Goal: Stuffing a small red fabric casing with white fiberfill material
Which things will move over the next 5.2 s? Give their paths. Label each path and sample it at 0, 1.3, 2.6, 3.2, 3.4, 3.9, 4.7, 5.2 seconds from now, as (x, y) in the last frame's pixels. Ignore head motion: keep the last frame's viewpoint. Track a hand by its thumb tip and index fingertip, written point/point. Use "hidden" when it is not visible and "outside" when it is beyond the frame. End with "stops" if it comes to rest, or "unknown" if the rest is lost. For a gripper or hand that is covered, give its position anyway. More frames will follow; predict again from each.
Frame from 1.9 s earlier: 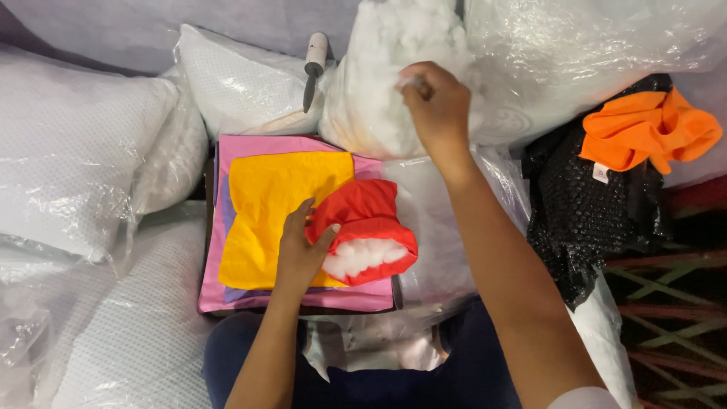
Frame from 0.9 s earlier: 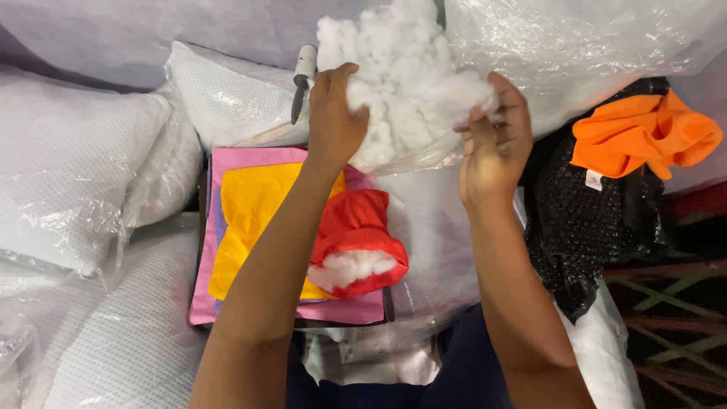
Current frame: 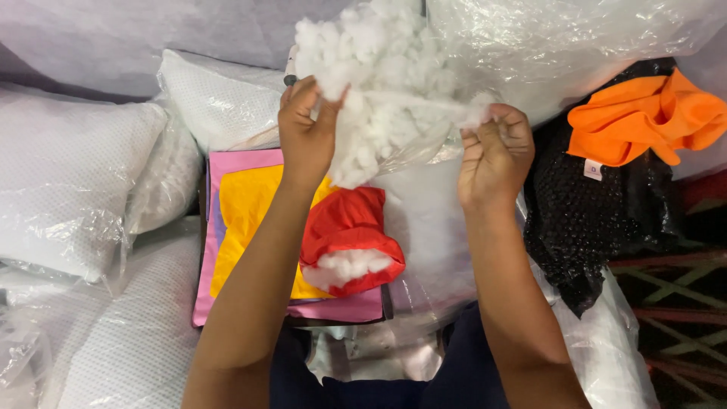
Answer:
red fabric casing: (351, 240) (351, 240) (351, 240) (338, 238) (342, 238) (349, 238) (346, 226) (349, 235)
white fiberfill tuft: (477, 110) (350, 96) (434, 210) (388, 268) (389, 254) hidden hidden hidden
white fiberfill tuft: (331, 84) (289, 74) (315, 258) (304, 271) (304, 260) (296, 220) hidden hidden
left hand: (343, 88)/(345, 93) (298, 94)/(298, 92) (317, 263)/(317, 253) (308, 270)/(307, 260) (315, 266)/(315, 258) (288, 232)/(302, 231) (299, 222)/(298, 196) (316, 240)/(325, 220)
right hand: (481, 122)/(494, 113) (356, 104)/(359, 116) (423, 218)/(439, 209) (384, 275)/(374, 265) (384, 261)/(378, 246) (391, 229)/(378, 214) (366, 239)/(376, 195) (374, 237)/(364, 224)

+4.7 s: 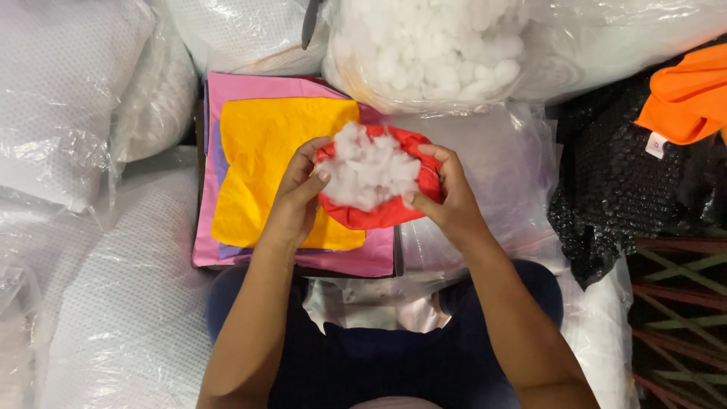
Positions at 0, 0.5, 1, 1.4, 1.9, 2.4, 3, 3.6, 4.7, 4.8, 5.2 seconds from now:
left hand: (328, 170)/(326, 138) (338, 190)/(351, 168) (363, 186)/(351, 153) (350, 182)/(340, 146) (350, 191)/(334, 158) (339, 166)/(338, 158) (338, 181)/(330, 151) (357, 195)/(345, 139) (324, 154)/(336, 145) (333, 160)/(338, 152) (326, 156)/(324, 147)
right hand: (402, 196)/(418, 148) (405, 193)/(395, 178) (389, 205)/(401, 183) (400, 191)/(410, 178) (408, 188)/(407, 180) (398, 189)/(413, 160) (420, 180)/(420, 170) (400, 197)/(400, 163) (424, 165)/(425, 161) (418, 164)/(422, 162) (420, 158)/(419, 154)

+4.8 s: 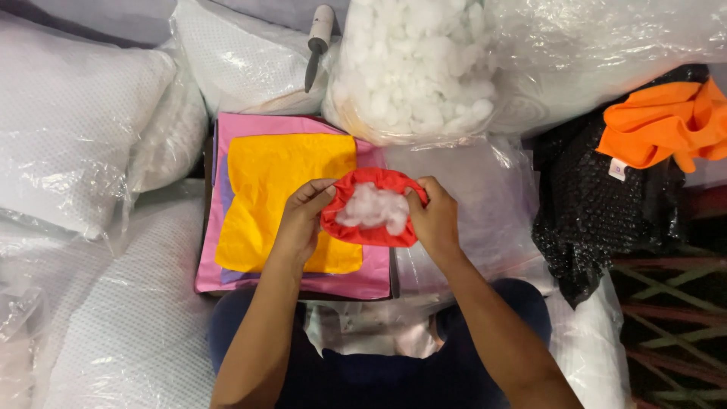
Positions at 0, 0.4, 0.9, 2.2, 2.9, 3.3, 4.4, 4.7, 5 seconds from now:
red fabric casing: (374, 207) (371, 202) (372, 186) (374, 207) (381, 198) (364, 193) (364, 212) (371, 214) (371, 214)
left hand: (334, 187)/(338, 180) (327, 184)/(325, 177) (320, 174)/(321, 155) (334, 180)/(330, 155) (328, 190)/(341, 192) (348, 206)/(330, 180) (348, 233)/(322, 197) (335, 208)/(324, 184) (324, 133)/(302, 98)
right hand: (410, 190)/(413, 189) (411, 184)/(410, 181) (413, 175)/(417, 162) (400, 192)/(412, 170) (426, 183)/(423, 171) (405, 206)/(410, 184) (414, 218)/(423, 189) (443, 89)/(458, 52) (457, 75)/(460, 74)

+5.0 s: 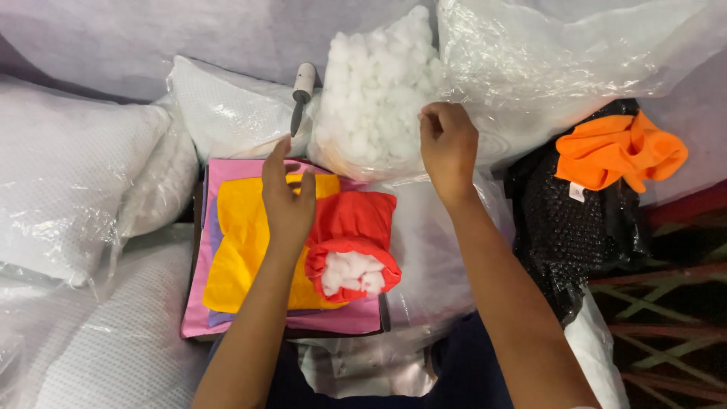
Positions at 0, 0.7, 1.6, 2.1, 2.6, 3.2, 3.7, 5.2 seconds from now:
white fiberfill tuft: hidden (408, 138) (388, 163) (392, 236) hidden hidden hidden hidden
left hand: (307, 170)/(286, 140) (367, 145)/(371, 92) (392, 176)/(383, 133) (329, 263)/(330, 236) (340, 270)/(343, 253) (339, 266)/(327, 248) (339, 267)/(338, 253) (354, 266)/(351, 254)
right hand: (422, 116)/(425, 115) (426, 145)/(423, 131) (395, 162)/(405, 158) (393, 243)/(407, 236) (373, 278)/(374, 273) (380, 276)/(378, 246) (380, 259)/(370, 246) (370, 272)/(373, 255)

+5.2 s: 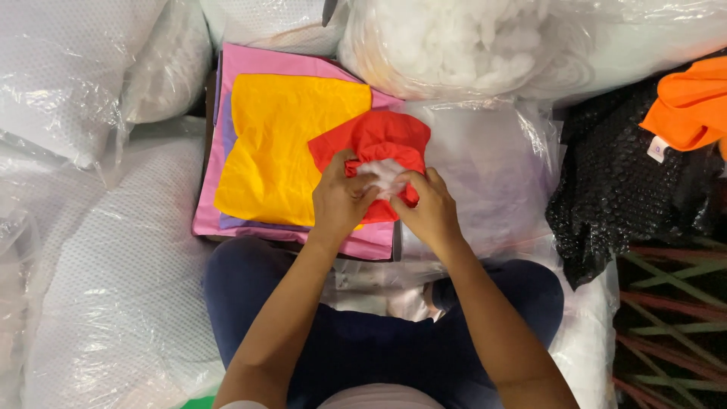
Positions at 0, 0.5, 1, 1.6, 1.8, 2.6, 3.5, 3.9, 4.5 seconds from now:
red fabric casing: (377, 162) (377, 164) (376, 142) (372, 147) (384, 153) (384, 153) (384, 153) (384, 144) (376, 143)
white fiberfill tuft: hidden hidden hidden hidden hidden (462, 76) (528, 68) (406, 170) hidden
left hand: (376, 190)/(375, 178) (359, 177)/(335, 139) (352, 146)/(353, 117) (344, 159)/(336, 139) (343, 156)/(336, 132) (439, 69)/outside (422, 26)/(429, 18) (386, 167)/(392, 161) (396, 195)/(401, 185)
right hand: (392, 200)/(398, 182) (411, 197)/(416, 179) (397, 169)/(432, 134) (411, 187)/(421, 156) (440, 155)/(444, 139) (484, 71)/(483, 71) (525, 71)/(541, 74) (418, 172)/(413, 167) (403, 163)/(402, 155)

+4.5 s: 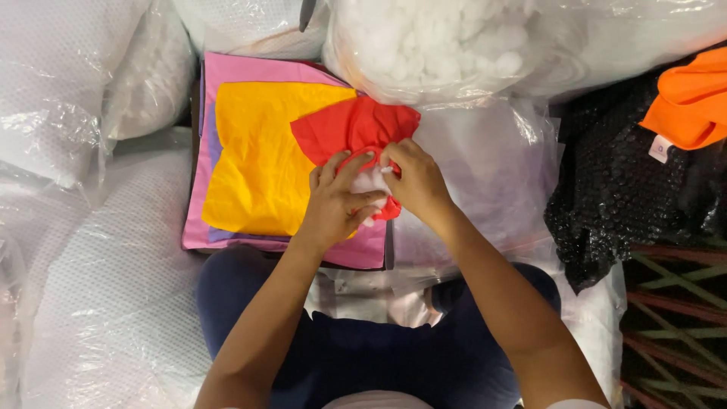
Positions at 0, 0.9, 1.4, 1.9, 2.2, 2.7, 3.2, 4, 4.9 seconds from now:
red fabric casing: (359, 153) (365, 157) (368, 173) (368, 173) (368, 173) (357, 160) (362, 154) (366, 174) (366, 174)
white fiberfill tuft: hidden hidden (443, 48) (437, 122) (383, 180) hidden hidden hidden hidden
white fiberfill tuft: hidden hidden hidden hidden hidden hidden hidden (412, 25) (507, 68)
left hand: (380, 208)/(384, 196) (371, 213)/(381, 166) (369, 147)/(342, 90) (387, 1)/(392, 0) (346, 185)/(341, 182) (336, 169)/(337, 172) (361, 185)/(374, 163) (420, 59)/outside outside
right hand: (388, 173)/(386, 165) (421, 123)/(424, 110) (443, 45)/(440, 34) (450, 124)/(456, 118) (395, 180)/(391, 171) (390, 165)/(387, 170) (388, 163)/(384, 166) (424, 35)/(425, 19) (505, 75)/(518, 67)

